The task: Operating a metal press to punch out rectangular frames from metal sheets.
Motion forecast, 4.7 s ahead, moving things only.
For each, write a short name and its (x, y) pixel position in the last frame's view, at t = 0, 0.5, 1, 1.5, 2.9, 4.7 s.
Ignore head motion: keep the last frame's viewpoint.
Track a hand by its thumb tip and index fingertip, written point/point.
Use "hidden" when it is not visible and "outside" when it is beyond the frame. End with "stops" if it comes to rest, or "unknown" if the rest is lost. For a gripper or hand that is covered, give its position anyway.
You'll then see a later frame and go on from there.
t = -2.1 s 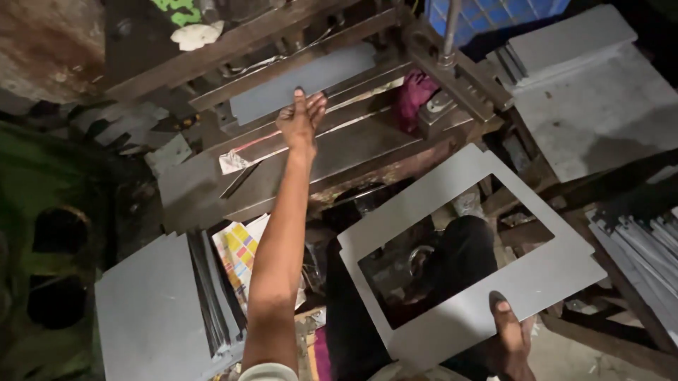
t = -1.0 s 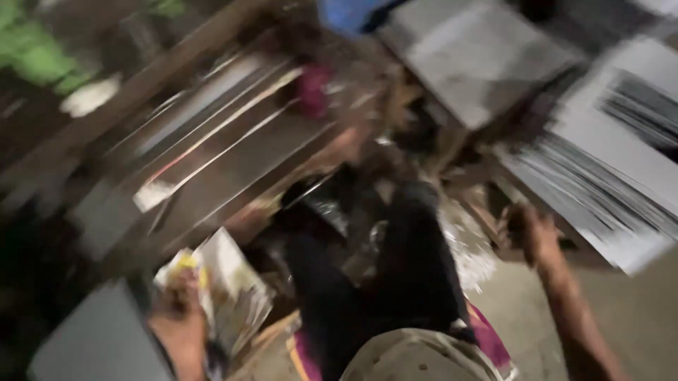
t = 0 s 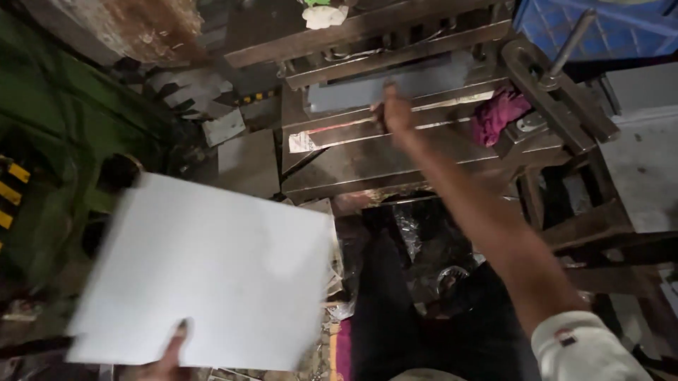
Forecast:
grey metal sheet: (387, 80) (510, 211) (576, 263) (546, 267) outside hidden
grey metal sheet: (207, 275) (352, 174) (400, 99) (386, 99) (384, 71) (424, 146)
grey metal sheet: hidden (202, 267) (202, 267) (202, 267) hidden (276, 259)
left hand: (165, 367)/(161, 360) (326, 212)/(324, 207) (368, 138)/(363, 136) (358, 126)/(350, 125) (433, 237)/(437, 240) (241, 323)/(245, 303)
right hand: (392, 86)/(375, 115) (533, 275)/(513, 270) (561, 333)/(579, 323) (559, 331)/(549, 317) outside (446, 196)/(439, 189)

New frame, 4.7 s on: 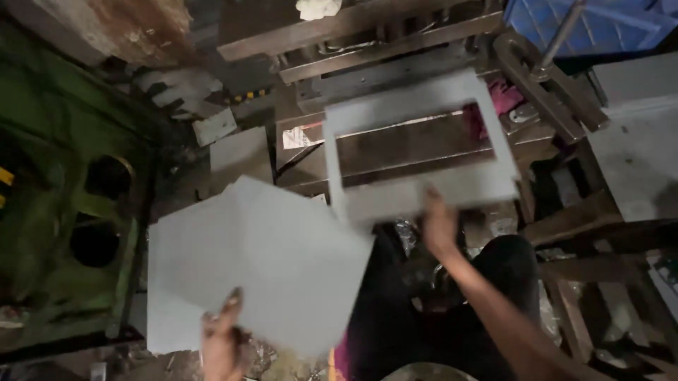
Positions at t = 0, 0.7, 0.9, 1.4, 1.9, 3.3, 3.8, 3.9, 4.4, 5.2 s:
grey metal sheet: (415, 148) (554, 277) (550, 274) (531, 285) (569, 296) outside stops
grey metal sheet: (270, 265) (368, 99) (372, 88) (381, 79) (382, 75) (382, 75) (382, 75) (382, 75) hidden hidden
grey metal sheet: (180, 291) (180, 291) (180, 291) (180, 291) (180, 291) hidden hidden hidden (199, 276) (154, 263)
left hand: (236, 330)/(239, 309) (357, 120)/(353, 150) (362, 112)/(360, 117) (371, 88)/(367, 99) (429, 181)/(436, 183) (405, 261)/(409, 257) (411, 267)/(416, 263) (413, 271)/(415, 266) (228, 241)/(202, 236) (147, 303)/(145, 314)
right hand: (438, 198)/(431, 190) (542, 380)/(547, 373) (568, 335)/(570, 328) (553, 351)/(549, 339) (570, 358)/(572, 346) outside outside outside (522, 272)/(527, 275) (421, 247)/(418, 240)

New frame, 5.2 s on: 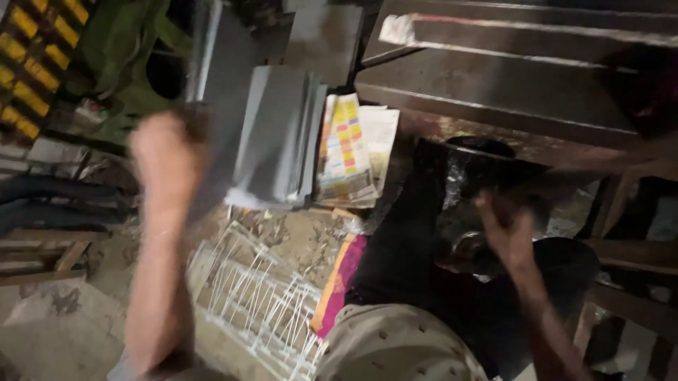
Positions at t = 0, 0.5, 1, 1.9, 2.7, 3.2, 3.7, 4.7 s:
grey metal sheet: hidden outside (547, 98) (564, 274) (529, 278) outside outside hidden
grey metal sheet: (217, 101) (398, 186) (412, 147) outside outside outside stops
left hand: (200, 139)/(197, 149) (346, 214)/(350, 203) (374, 200)/(374, 181) (499, 23)/(484, 33) outside (523, 167)/(529, 167) (459, 239)/(464, 239) (375, 263)/(372, 254)
right hand: (480, 202)/(480, 195) outside/(537, 27) (548, 173)/(537, 157) (551, 331)/(535, 320) (526, 329)/(515, 323) outside outside (486, 242)/(482, 241)

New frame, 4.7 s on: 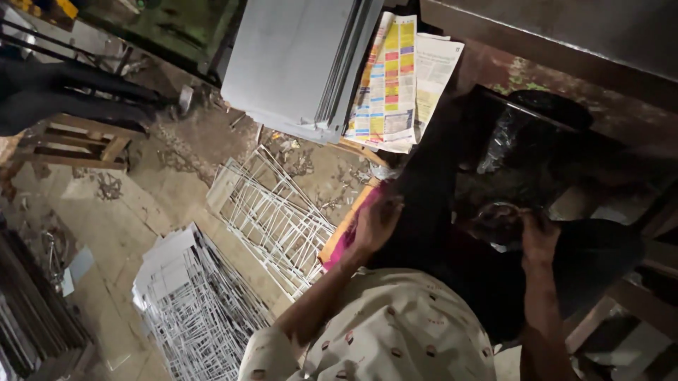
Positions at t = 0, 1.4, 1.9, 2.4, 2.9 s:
grey metal sheet: (286, 53) (286, 53) (304, 63) outside (502, 85)
left hand: (402, 207)/(401, 198) (262, 46)/(241, 28) (341, 102)/(324, 59) (267, 71)/(272, 54) (442, 123)/(448, 112)
right hand: (527, 213)/(522, 210) (533, 217)/(530, 217) (531, 227)/(538, 216) (521, 236)/(523, 232) outside

